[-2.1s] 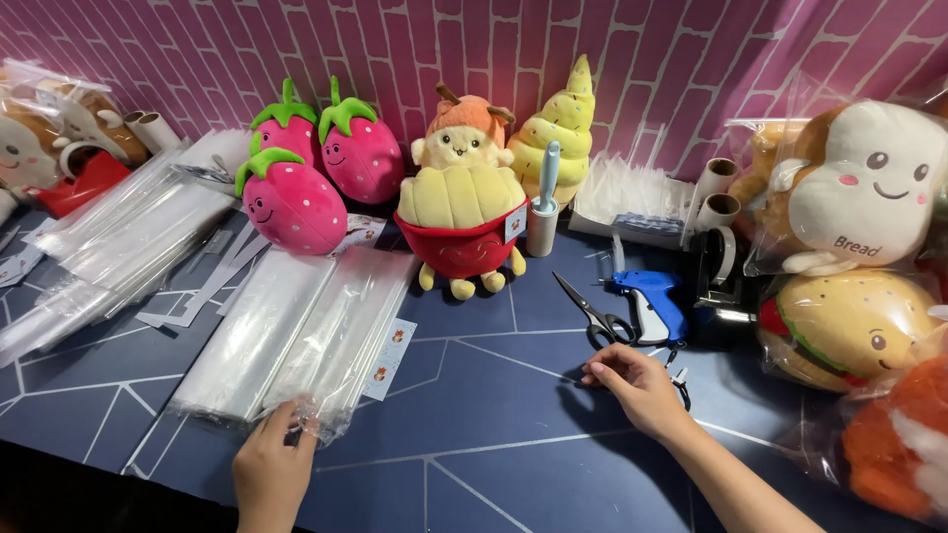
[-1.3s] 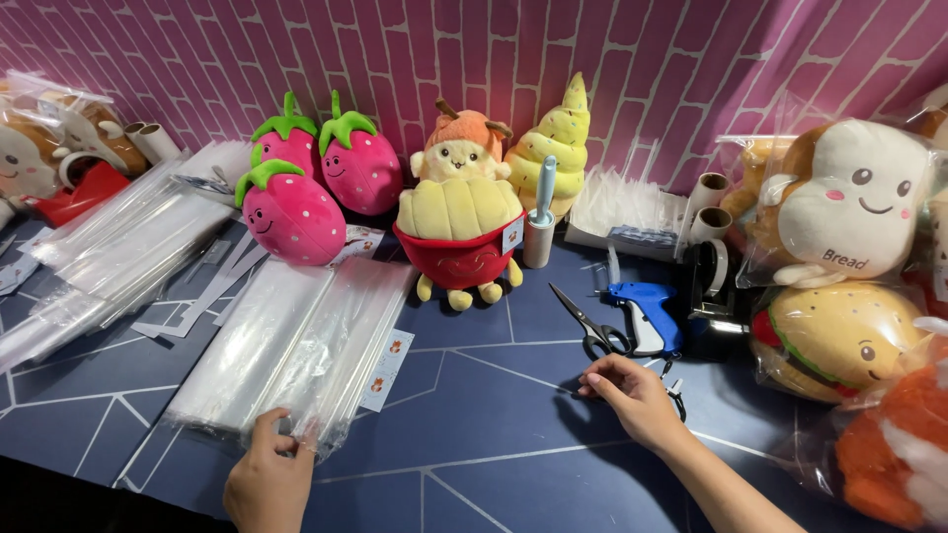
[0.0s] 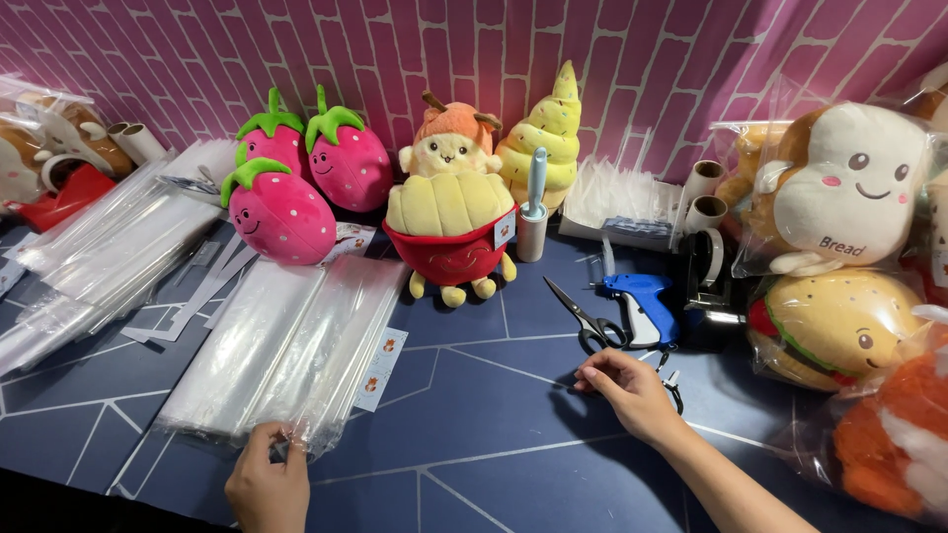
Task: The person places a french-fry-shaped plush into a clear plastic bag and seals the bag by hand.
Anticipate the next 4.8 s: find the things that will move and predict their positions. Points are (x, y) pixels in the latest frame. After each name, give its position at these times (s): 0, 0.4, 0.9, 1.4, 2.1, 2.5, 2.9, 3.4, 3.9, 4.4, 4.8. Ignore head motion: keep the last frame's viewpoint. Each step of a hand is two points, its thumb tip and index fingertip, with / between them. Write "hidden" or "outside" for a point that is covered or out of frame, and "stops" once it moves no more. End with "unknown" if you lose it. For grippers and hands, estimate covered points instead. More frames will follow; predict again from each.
pack of clear plastic bags: (332, 349) (333, 349) (348, 348) (396, 353) (416, 357) (444, 362) (449, 360) stops
left hand: (296, 441)/(289, 435) (290, 436)/(286, 434) (364, 448)/(359, 434) (504, 462)/(496, 408) (371, 393)/(383, 362) (406, 406)/(422, 382) (357, 343)/(353, 316) (353, 341)/(357, 323) (355, 345)/(359, 329) (352, 346)/(350, 336) (367, 354)/(361, 337)
right hand: (586, 370)/(582, 376) (590, 367)/(580, 377) (587, 369)/(581, 377) (589, 369)/(582, 377) (563, 408)/(563, 418) (554, 404)/(546, 406) (538, 388)/(544, 383) (553, 392)/(552, 391) (548, 386)/(556, 379) (549, 377)/(562, 380) (568, 371)/(574, 364)

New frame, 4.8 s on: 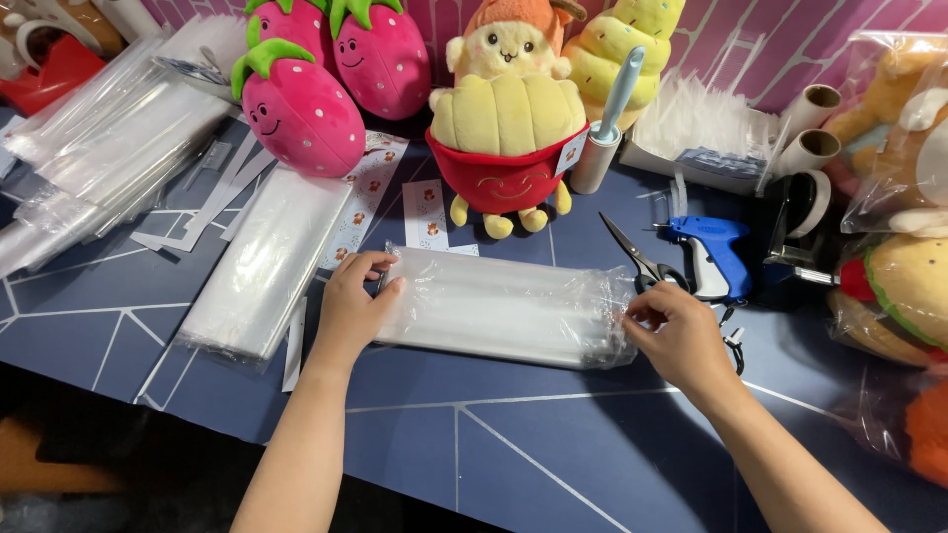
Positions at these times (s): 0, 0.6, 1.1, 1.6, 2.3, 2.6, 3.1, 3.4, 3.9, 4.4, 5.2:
pack of clear plastic bags: (504, 308) (503, 308) (494, 309) (501, 309) (412, 345) (376, 337) (350, 286) (342, 283) stops
single clear plastic bag: hidden hidden (669, 335) (785, 372) (757, 374) (750, 370) (740, 370) (731, 364) (695, 390) (649, 326) (740, 432)
left hand: (399, 284)/(393, 265) (404, 286)/(397, 265) (398, 284)/(399, 263) (541, 355)/(532, 295) (412, 389)/(426, 372) (436, 368)/(434, 320) (397, 305)/(401, 263) (466, 307)/(449, 263) (557, 395)/(534, 310) (556, 333)/(541, 244) (547, 451)/(565, 445)
right hand: (621, 321)/(628, 314) (617, 308)/(624, 311) (720, 340)/(727, 352) (906, 416)/outside (872, 415)/(909, 411) (867, 412)/(896, 407) (845, 414)/(869, 405) (823, 411)/(838, 393) (848, 425)/outside (826, 409)/(874, 371) outside

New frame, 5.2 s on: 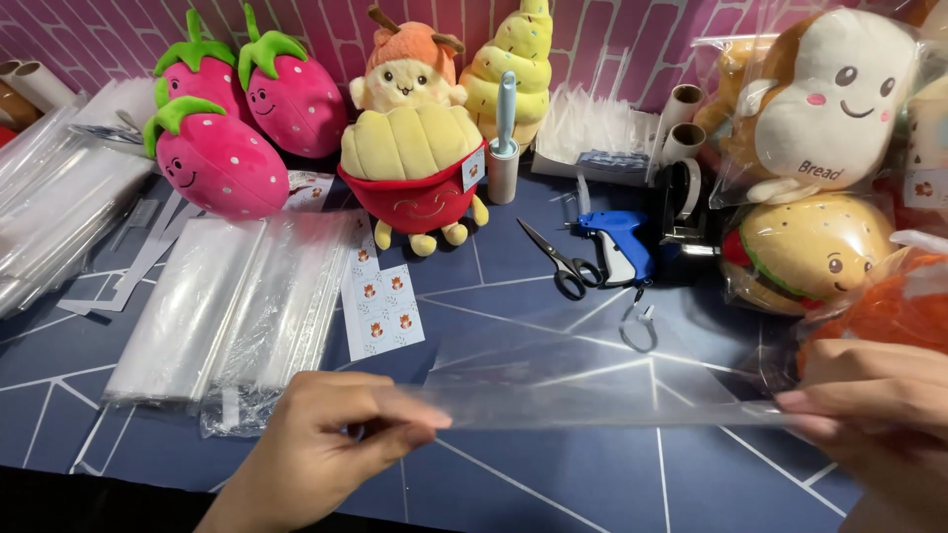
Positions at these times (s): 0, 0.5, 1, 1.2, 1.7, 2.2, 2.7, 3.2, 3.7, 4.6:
single clear plastic bag: (592, 388) (543, 403) (513, 392) (505, 385) (511, 365) (492, 333) (485, 332) (503, 346) (493, 332) (485, 313)
french-fry plush: (412, 170) (412, 170) (412, 170) (412, 170) (412, 170) (412, 170) (412, 170) (418, 189) (412, 203) (413, 209)
left hand: (429, 431)/(447, 424) (444, 290)/(435, 253) (508, 303)/(514, 299) (481, 294)/(484, 295) (458, 294)/(445, 307) (389, 241)/(393, 252) (393, 239)/(399, 240) (420, 273)/(423, 274) (399, 268)/(404, 277) (375, 246)/(376, 248)
right hand: (792, 424)/(785, 399) (605, 268)/(606, 288) (566, 276)/(572, 300) (566, 279)/(565, 301) (534, 252)/(540, 257) (509, 231)/(506, 236) (489, 216)/(485, 219) (500, 238)/(497, 244) (510, 214)/(510, 217) (479, 192)/(476, 197)

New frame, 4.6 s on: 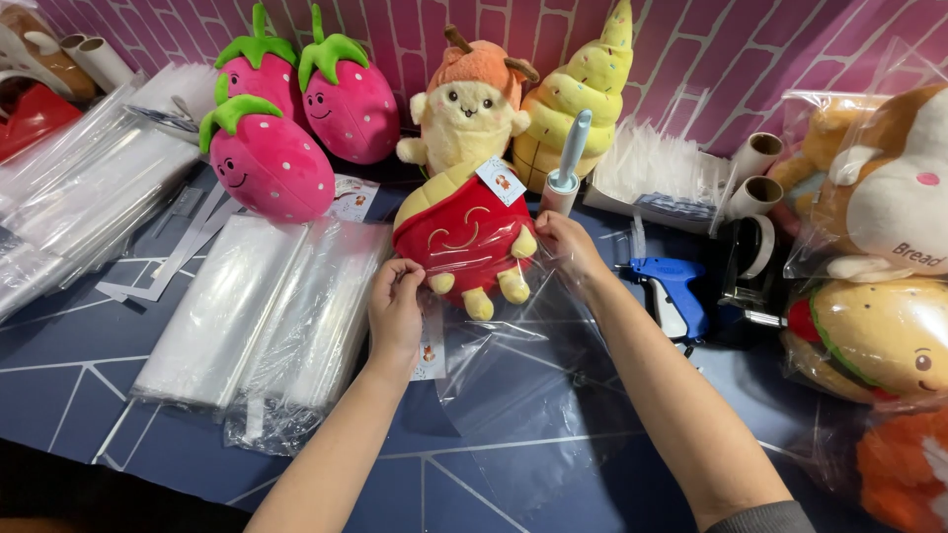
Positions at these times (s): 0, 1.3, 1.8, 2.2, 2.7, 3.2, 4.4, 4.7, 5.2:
single clear plastic bag: (526, 355) (549, 388) (551, 378) (521, 387) (533, 399) (578, 439) (566, 480) (606, 508) (576, 467)
french-fry plush: (464, 237) (501, 297) (502, 284) (495, 290) (507, 299) (551, 355) (572, 442) (616, 469) (586, 475)
left hand: (421, 272)/(421, 274) (449, 348)/(448, 329) (449, 321)/(440, 325) (435, 325)/(428, 326) (439, 317)/(436, 281) (444, 332)/(472, 327) (446, 377)/(436, 374) (476, 386)/(467, 395) (479, 340)/(474, 359)
right hand: (534, 226)/(530, 230) (558, 286)/(559, 296) (551, 282)/(548, 265) (568, 277)/(557, 282) (598, 302)/(565, 284) (624, 301)/(618, 298) (680, 376)/(677, 377) (741, 395)/(738, 393) (719, 358)/(714, 366)

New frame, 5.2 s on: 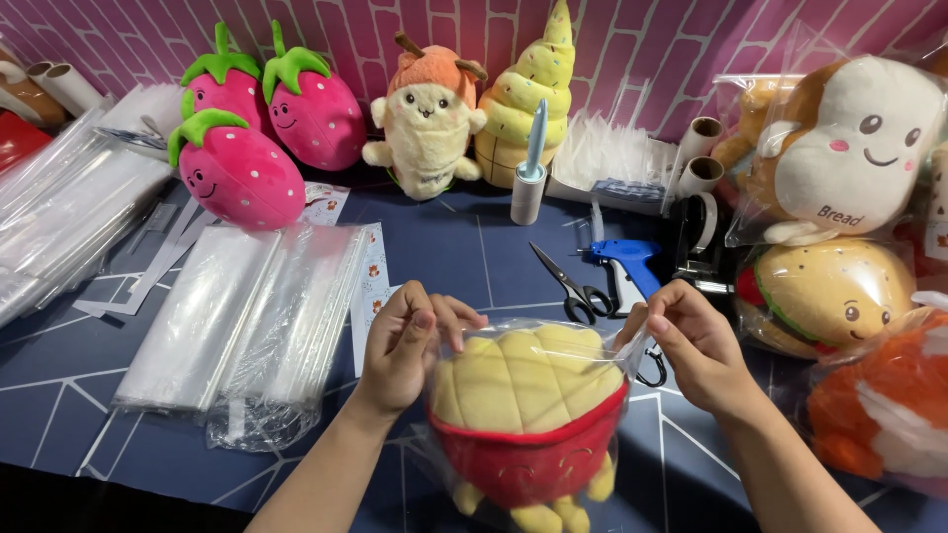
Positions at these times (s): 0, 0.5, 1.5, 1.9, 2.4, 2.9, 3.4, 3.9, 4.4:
single clear plastic bag: (527, 422) (535, 394) (566, 374) (596, 373) (622, 358) (626, 387) (607, 389) (596, 405) (595, 396)
french-fry plush: (527, 420) (530, 394) (533, 405) (581, 401) (598, 365) (592, 391) (577, 384) (573, 402) (589, 394)
left hand: (430, 311)/(429, 331) (452, 341)/(446, 347) (498, 301)/(479, 300) (536, 303)/(518, 294) (493, 346)/(495, 315) (504, 333)/(491, 291) (477, 311)/(471, 289) (467, 319)/(460, 288) (475, 360)/(449, 315)
right hand: (654, 315)/(652, 324) (673, 378)/(660, 363) (762, 346)/(748, 352) (789, 334)/(764, 351) (770, 342)/(750, 365) (743, 414)/(712, 393) (705, 423)/(651, 330) (640, 399)/(612, 351) (662, 395)/(649, 354)

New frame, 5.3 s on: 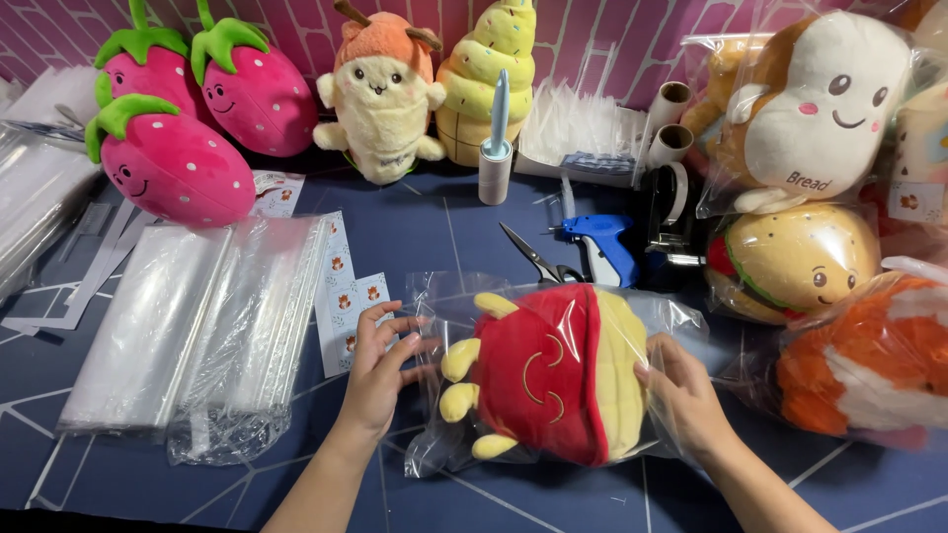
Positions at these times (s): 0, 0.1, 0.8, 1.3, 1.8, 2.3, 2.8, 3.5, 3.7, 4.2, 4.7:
single clear plastic bag: (548, 376) (545, 376) (532, 370) (538, 339) (548, 338) (560, 313) (545, 282) (573, 271) (557, 281) (548, 294) (563, 305)
french-fry plush: (551, 375) (542, 376) (513, 366) (516, 336) (523, 341) (538, 335) (534, 317) (554, 306) (549, 319) (533, 327) (558, 338)
left hand: (414, 336)/(402, 307) (413, 336)/(402, 307) (446, 357)/(414, 296) (438, 361)/(402, 319) (469, 318)/(452, 267) (473, 391)/(466, 275) (471, 305)/(459, 244) (468, 284)/(478, 233) (452, 260)/(485, 246) (448, 265)/(444, 240) (390, 238)/(410, 242)
right hand: (637, 365)/(637, 368) (633, 366)/(627, 368) (632, 408)/(589, 377) (747, 345)/(733, 348) (620, 379)/(602, 369) (619, 365)/(619, 309) (605, 308)/(617, 247) (658, 259)/(661, 241) (699, 271)/(631, 238) (696, 245)/(681, 232) (731, 199)/(727, 216)

